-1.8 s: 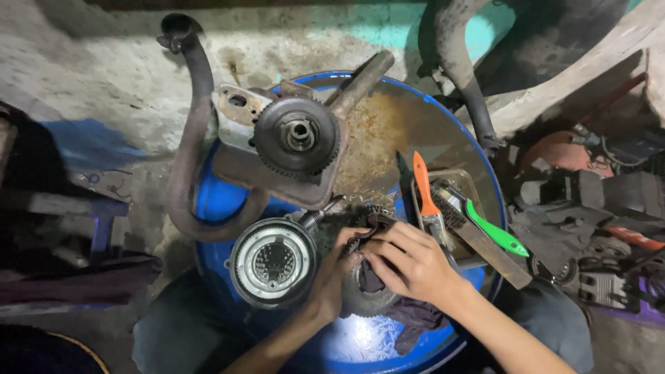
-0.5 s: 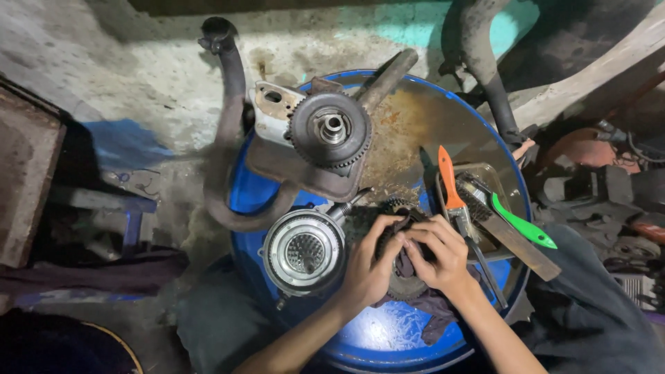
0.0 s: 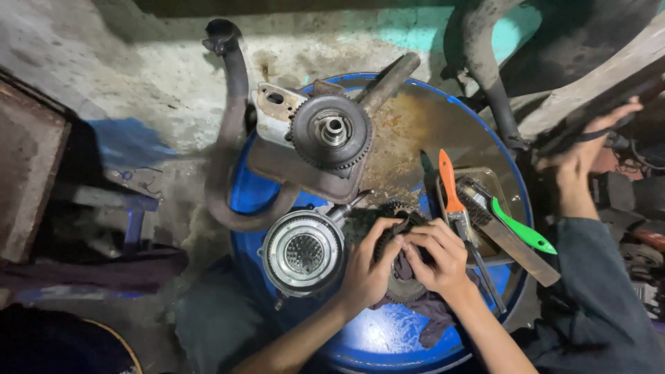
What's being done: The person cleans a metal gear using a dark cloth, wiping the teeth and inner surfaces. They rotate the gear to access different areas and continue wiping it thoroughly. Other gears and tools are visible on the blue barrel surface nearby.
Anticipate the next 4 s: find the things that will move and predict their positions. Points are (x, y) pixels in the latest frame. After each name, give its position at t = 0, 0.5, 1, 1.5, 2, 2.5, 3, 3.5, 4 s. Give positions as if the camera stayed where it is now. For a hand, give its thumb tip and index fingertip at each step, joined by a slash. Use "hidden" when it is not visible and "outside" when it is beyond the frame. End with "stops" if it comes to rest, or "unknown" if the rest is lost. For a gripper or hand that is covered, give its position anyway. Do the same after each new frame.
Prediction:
dark purple cloth: (434, 310) (434, 307) (434, 305) (441, 294) (441, 296) (434, 300) (432, 303) (436, 299) (442, 298)
left hand: (398, 237)/(404, 226) (397, 235)/(403, 224) (388, 236)/(397, 224) (397, 234)/(401, 223) (397, 232)/(403, 224) (392, 234)/(400, 222) (392, 235)/(401, 225) (382, 235)/(395, 226) (379, 233)/(394, 225)
right hand: (402, 244)/(404, 238) (402, 243)/(402, 238) (399, 241)/(398, 237) (406, 239)/(406, 235) (405, 239)/(405, 237) (411, 233)/(412, 239) (422, 238)/(424, 247) (397, 233)/(396, 229) (419, 238)/(421, 235)

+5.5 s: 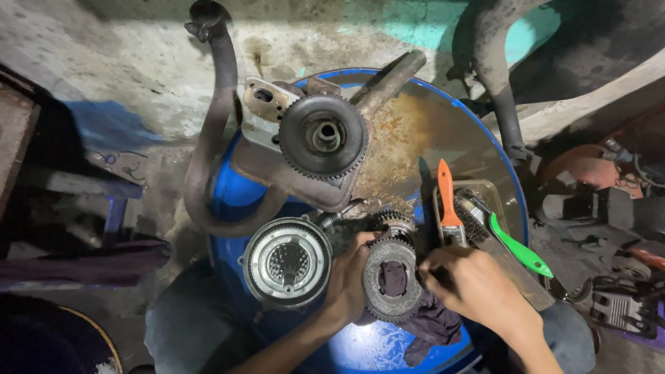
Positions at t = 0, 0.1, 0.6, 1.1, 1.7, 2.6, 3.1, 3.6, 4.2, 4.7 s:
dark purple cloth: (431, 321) (431, 322) (417, 348) (420, 336) (431, 323) (436, 318) (436, 316) (436, 319) stops
left hand: (359, 243)/(387, 252) (357, 244)/(381, 244) (350, 240)/(383, 243) (352, 244)/(377, 242) (356, 242)/(380, 242) (372, 245)/(382, 239) (369, 248)/(377, 235) (370, 249)/(386, 237) stops
right hand: (430, 279)/(426, 272) (430, 290)/(425, 284) (386, 317)/(386, 311) (377, 267)/(379, 264) (414, 254)/(415, 248) (419, 258)/(427, 262) (419, 251)/(413, 249) (407, 244)/(407, 242) (400, 242)/(401, 238) (421, 263)/(420, 257)

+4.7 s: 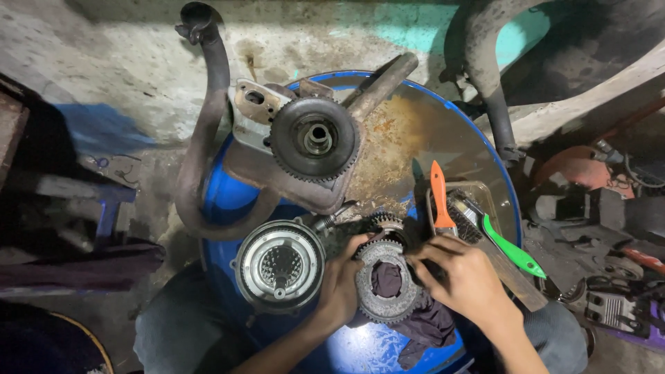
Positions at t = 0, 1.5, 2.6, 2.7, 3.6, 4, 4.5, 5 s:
dark purple cloth: (428, 324) (411, 354) (431, 323) stops
left hand: (353, 255)/(379, 239) (337, 246)/(367, 241) (359, 247)/(374, 243) stops
right hand: (415, 264)/(414, 259) (369, 313)/(362, 310) (415, 275)/(416, 276) (414, 262)/(414, 259) (409, 256)/(404, 253) (407, 257)/(409, 250) (409, 256)/(405, 249) (393, 244)/(392, 242)

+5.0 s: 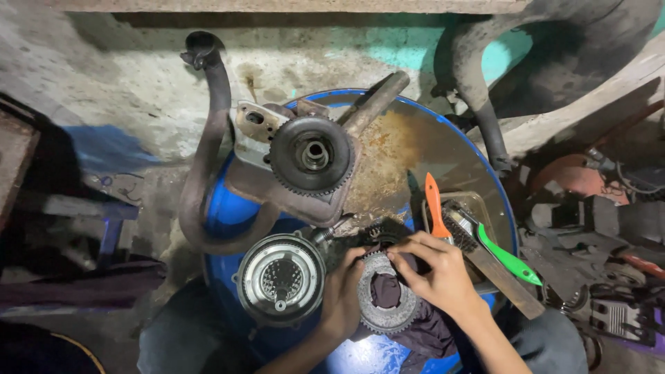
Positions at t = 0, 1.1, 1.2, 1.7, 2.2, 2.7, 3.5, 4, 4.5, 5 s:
dark purple cloth: (427, 333) (429, 334) (429, 334) (431, 331) (431, 334) (432, 337) (431, 339) (430, 336) (428, 343) (425, 350)
left hand: (358, 261)/(369, 255) (359, 263)/(372, 254) (358, 263)/(372, 253) (360, 263)/(374, 252) (358, 268)/(376, 251) (351, 273)/(366, 244) (359, 271)/(372, 264) (357, 267)/(375, 252) stops
right hand: (390, 255)/(390, 253) (396, 260)/(396, 253) (392, 258)/(391, 252) (409, 273)/(407, 269) (410, 264)/(406, 249) (371, 265)/(376, 259) (371, 268)/(383, 275) (380, 272)/(386, 272) (365, 296)/(359, 291) (362, 324)/(368, 327)

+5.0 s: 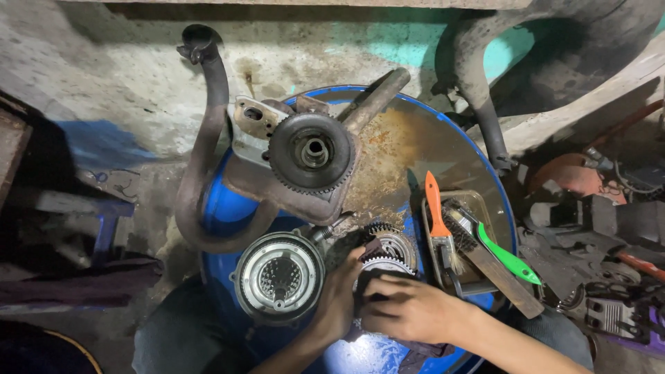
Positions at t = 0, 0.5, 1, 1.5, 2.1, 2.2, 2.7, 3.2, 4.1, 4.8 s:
dark purple cloth: (424, 349) (413, 363) (413, 360) (429, 334) (430, 332) (430, 331) (431, 334) (430, 331) stops
right hand: (361, 322)/(367, 325) (378, 338)/(372, 339) (408, 343)/(393, 337) (434, 314)/(441, 314) (408, 273)/(429, 274) (402, 264)/(422, 267) (381, 260)/(402, 261) (391, 259)/(414, 256) (400, 263)/(422, 262) (398, 260)/(399, 254)

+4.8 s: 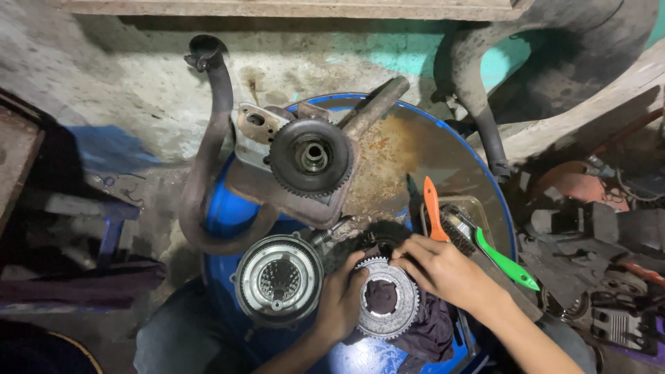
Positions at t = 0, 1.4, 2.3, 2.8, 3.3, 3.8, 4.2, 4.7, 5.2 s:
left hand: (362, 269)/(367, 254) (362, 269)/(366, 253) (365, 267)/(367, 252) (358, 284)/(370, 256) (405, 334)/(378, 254) (391, 309)/(376, 299) (388, 299)/(382, 288) (392, 313)/(389, 288) (393, 300)/(381, 301)
right hand: (395, 264)/(397, 258) (418, 279)/(413, 279) (397, 272)/(401, 267) (390, 277)/(393, 273) (384, 276)/(381, 269) (404, 278)/(400, 276) (404, 280)/(403, 276) (404, 277)/(401, 273) (407, 277)/(414, 278)

